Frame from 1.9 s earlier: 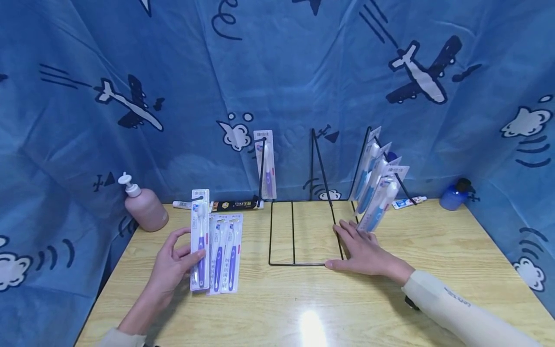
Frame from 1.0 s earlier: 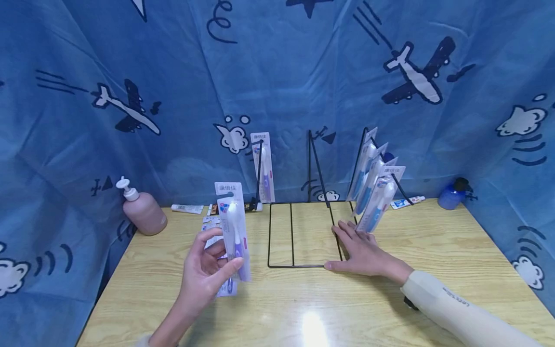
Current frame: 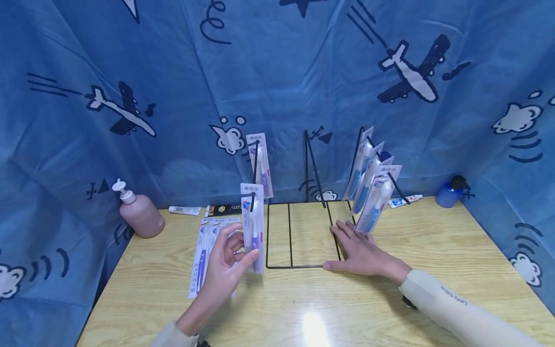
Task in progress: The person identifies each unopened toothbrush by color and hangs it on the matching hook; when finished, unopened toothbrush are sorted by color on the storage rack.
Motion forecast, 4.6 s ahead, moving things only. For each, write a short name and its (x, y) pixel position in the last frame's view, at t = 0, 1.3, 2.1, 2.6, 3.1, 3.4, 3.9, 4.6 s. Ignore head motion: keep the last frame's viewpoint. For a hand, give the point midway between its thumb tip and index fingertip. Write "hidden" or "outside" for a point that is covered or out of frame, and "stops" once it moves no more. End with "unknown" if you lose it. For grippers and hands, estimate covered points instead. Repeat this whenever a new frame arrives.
packaged purple toothbrush: (253, 227) (258, 178) stops
packaged purple toothbrush: (200, 256) (200, 256) (200, 256) (198, 258) (192, 262) (190, 266) (198, 248) (221, 234)
left hand: (253, 235) (248, 196) (205, 234) (200, 247) (198, 253) (196, 254) (202, 241) (224, 239)

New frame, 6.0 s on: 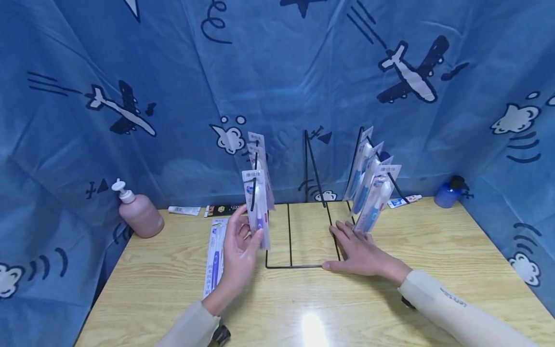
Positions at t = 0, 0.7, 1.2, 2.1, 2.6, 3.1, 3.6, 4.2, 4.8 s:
packaged purple toothbrush: (257, 210) (260, 180) stops
packaged purple toothbrush: (214, 256) (214, 256) (214, 256) (214, 256) (211, 258) (203, 260) (205, 253) (219, 232) (241, 243)
left hand: (256, 215) (257, 187) (244, 191) (213, 238) (215, 253) (210, 255) (209, 247) (221, 235) (242, 254)

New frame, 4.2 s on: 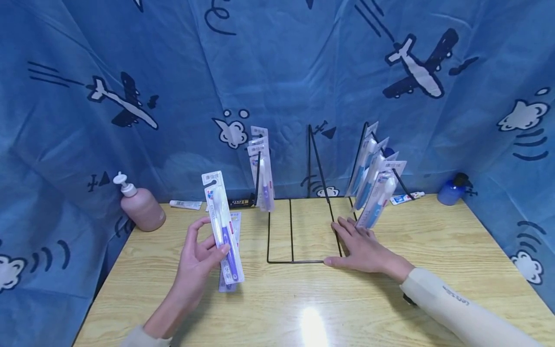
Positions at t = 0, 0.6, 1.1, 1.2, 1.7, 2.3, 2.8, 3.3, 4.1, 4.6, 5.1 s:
packaged purple toothbrush: (223, 227) (246, 239) (257, 241) (258, 239) (261, 206) (261, 187) stops
packaged purple toothbrush: (228, 285) (228, 285) (228, 285) (228, 285) (228, 285) (228, 285) (228, 285) (228, 285) (231, 252) (229, 257) (237, 252)
left hand: (223, 230) (245, 249) (255, 249) (256, 246) (260, 214) (259, 194) (253, 205) (241, 226) (232, 248) (234, 251) (239, 243)

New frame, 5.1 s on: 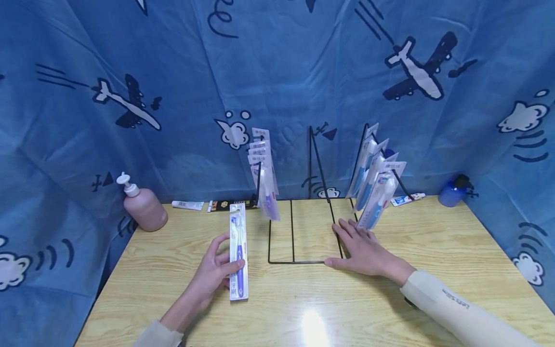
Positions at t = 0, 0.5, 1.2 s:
packaged purple toothbrush: (238, 252) (233, 232) (255, 247)
left hand: (240, 243) (235, 234) (255, 253)

